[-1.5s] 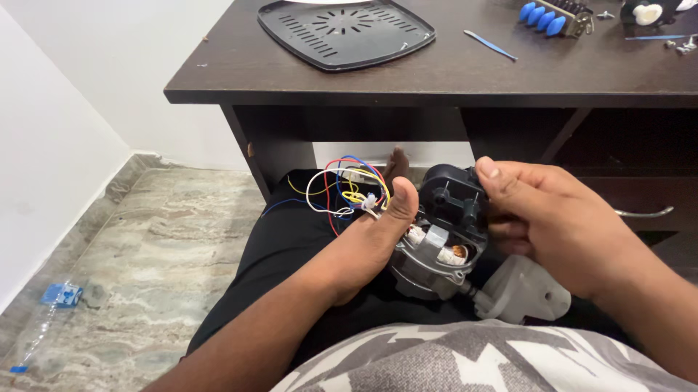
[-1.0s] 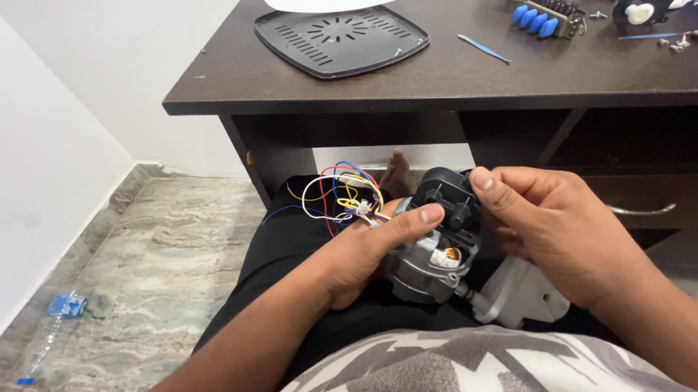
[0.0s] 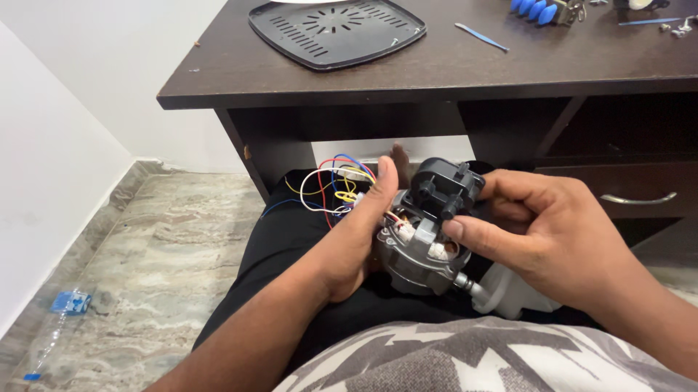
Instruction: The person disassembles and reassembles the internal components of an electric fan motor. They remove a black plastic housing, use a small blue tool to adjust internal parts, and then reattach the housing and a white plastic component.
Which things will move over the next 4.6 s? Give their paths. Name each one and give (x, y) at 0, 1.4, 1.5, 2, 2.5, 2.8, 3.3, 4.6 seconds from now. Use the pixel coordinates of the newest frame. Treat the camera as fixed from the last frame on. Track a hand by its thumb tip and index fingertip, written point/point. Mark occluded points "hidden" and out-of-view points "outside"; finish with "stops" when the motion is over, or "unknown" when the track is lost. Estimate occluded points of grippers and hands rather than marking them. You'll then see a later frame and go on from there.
metal fan motor with wires and white bracket: (423, 253) (423, 257) (423, 259) (428, 262) (430, 267) stops
black plastic gear housing: (445, 191) (446, 203) (446, 204) (452, 209) (459, 216) (457, 217) (456, 219) (448, 218)
left hand: (381, 167)/(432, 190) (446, 164)/(458, 197) (445, 167)/(455, 203) (446, 173)/(462, 204) (453, 180)/(463, 208) (453, 182)/(462, 207) (445, 184)/(454, 205) (437, 184)/(453, 206)
right hand: (452, 230)/(452, 210) (439, 234)/(436, 213) (453, 242)/(466, 231) (455, 251)/(477, 237) (464, 276)/(482, 234) (467, 274)/(487, 232) (468, 275)/(493, 248) (540, 230)/(533, 216)

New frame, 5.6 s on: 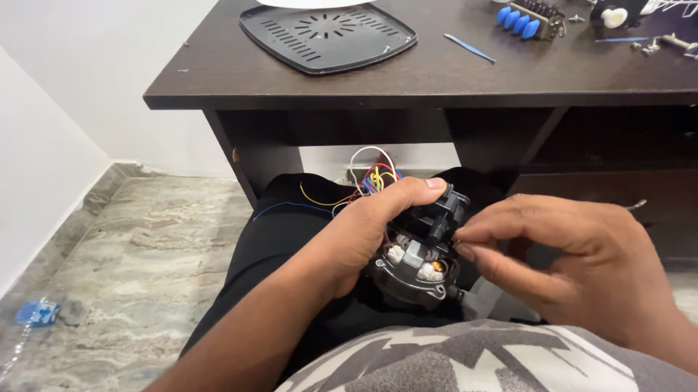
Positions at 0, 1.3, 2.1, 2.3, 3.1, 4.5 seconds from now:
metal fan motor with wires and white bracket: (413, 270) (413, 269) (404, 256) (403, 254) (404, 251) (411, 250)
black plastic gear housing: (436, 219) (432, 211) (420, 198) stops
small blue pry tool: (470, 49) (470, 49) (470, 49) (470, 49) (470, 49) (490, 55)
left hand: (430, 183)/(448, 210) (425, 177)/(442, 205) (411, 164)/(434, 200) (408, 164)/(432, 196) (407, 166)/(427, 195) (407, 171)/(430, 202)
right hand: (475, 258)/(465, 240) (465, 252)/(467, 250) (441, 246)/(451, 232) (440, 242)/(455, 239) (440, 227)/(455, 223) (513, 101)/(507, 69)

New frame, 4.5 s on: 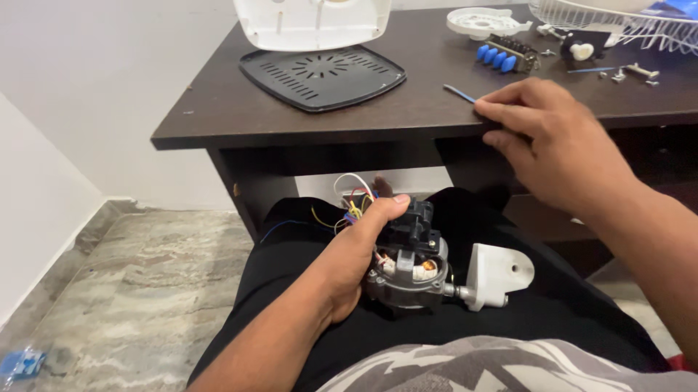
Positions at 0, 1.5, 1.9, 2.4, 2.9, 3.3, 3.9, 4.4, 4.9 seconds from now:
small blue pry tool: (467, 98) (458, 218) (444, 212) (437, 213) (435, 211) (433, 213) (435, 213) (438, 211) (430, 206)
right hand: (489, 138)/(482, 111) (470, 178)/(454, 169) (446, 172)/(433, 155) (439, 173)/(430, 153) (435, 175)/(425, 157) (432, 176)/(411, 168) (434, 187)/(410, 167) (438, 190)/(418, 173) (427, 190)/(404, 157)

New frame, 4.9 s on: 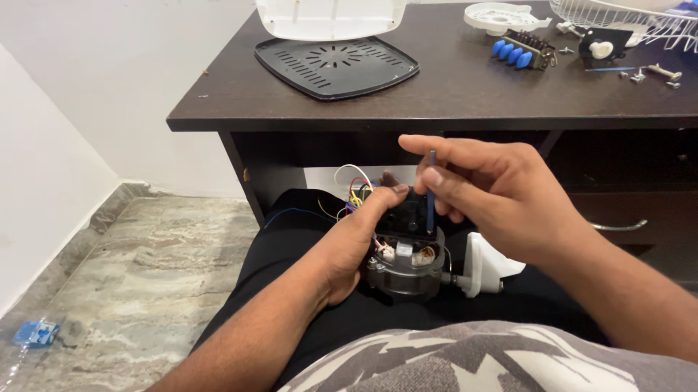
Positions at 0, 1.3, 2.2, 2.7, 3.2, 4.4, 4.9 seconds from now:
black plastic gear housing: (408, 216) (413, 220) (407, 213) (399, 215) (393, 223) (409, 239) (408, 242)
small blue pry tool: (431, 193) (437, 195) (459, 199) (443, 189) (434, 191) (463, 216) (468, 210)
left hand: (396, 189)/(421, 207) (405, 186)/(432, 222) (441, 249)/(427, 222) (436, 247)/(425, 224) (363, 177)/(388, 201) (380, 216)/(408, 237) (411, 212)/(406, 249)
right hand: (430, 179)/(408, 145) (434, 188)/(429, 183) (458, 190)/(433, 164) (441, 188)/(437, 160) (423, 203)/(427, 208) (443, 230)/(431, 222) (464, 219)/(463, 186)

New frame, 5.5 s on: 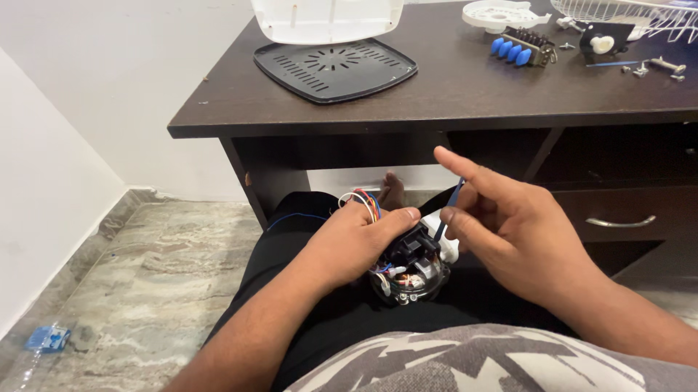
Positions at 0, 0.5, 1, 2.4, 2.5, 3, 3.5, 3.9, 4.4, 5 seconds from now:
small blue pry tool: (449, 209) (444, 213) (431, 220) (438, 210) (441, 211) (450, 216) (444, 206) (442, 213) (446, 207) (444, 205)
left hand: (414, 214)/(406, 248) (413, 214)/(404, 249) (414, 214)/(401, 251) (408, 212)/(400, 249) (408, 211)/(406, 246) (407, 211)/(395, 251) (407, 211)/(395, 251) (409, 216)/(394, 254) (411, 213)/(393, 251) (409, 212)/(393, 257)
right hand: (447, 220)/(438, 152) (446, 211)/(424, 166) (430, 210)/(415, 216) (429, 201)/(453, 212) (442, 198)/(462, 208) (443, 208)/(441, 226) (437, 214)/(427, 213) (432, 219)/(442, 221) (433, 217)/(428, 173) (445, 209)/(429, 153)

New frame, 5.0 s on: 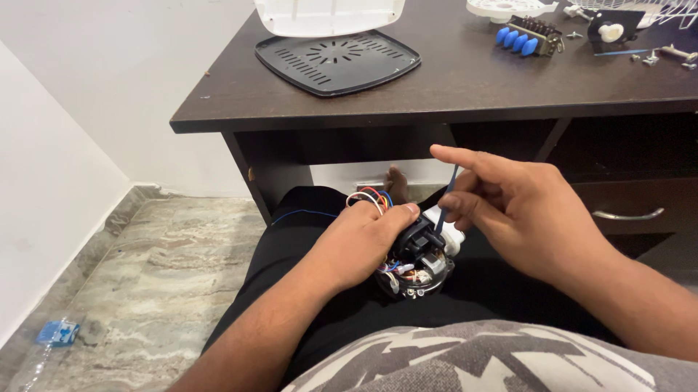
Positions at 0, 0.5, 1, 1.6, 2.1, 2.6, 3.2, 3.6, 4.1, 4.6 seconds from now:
black plastic gear housing: (418, 238) (417, 238) (419, 240) (426, 239) (437, 252) (439, 260) (421, 242) (424, 252) (433, 247) (422, 244)
small blue pry tool: (447, 199) (445, 202) (443, 210) (464, 222) (461, 240) (458, 254) (454, 194) (442, 213) (458, 207) (460, 211)
left hand: (411, 207)/(396, 252) (409, 207)/(394, 249) (410, 210)/(397, 250) (418, 209)/(398, 249) (434, 229)/(396, 269) (435, 231)/(400, 264) (391, 211)/(405, 228) (384, 225)/(386, 250) (442, 169)/(408, 193) (430, 189)/(437, 244)
right hand: (448, 204)/(432, 147) (442, 207)/(420, 157) (445, 215)/(431, 195) (465, 228)/(472, 218) (469, 265)/(478, 259) (472, 249)/(456, 264) (424, 261)/(432, 204) (413, 297)/(413, 232) (427, 288)/(422, 227) (430, 285)/(422, 209)

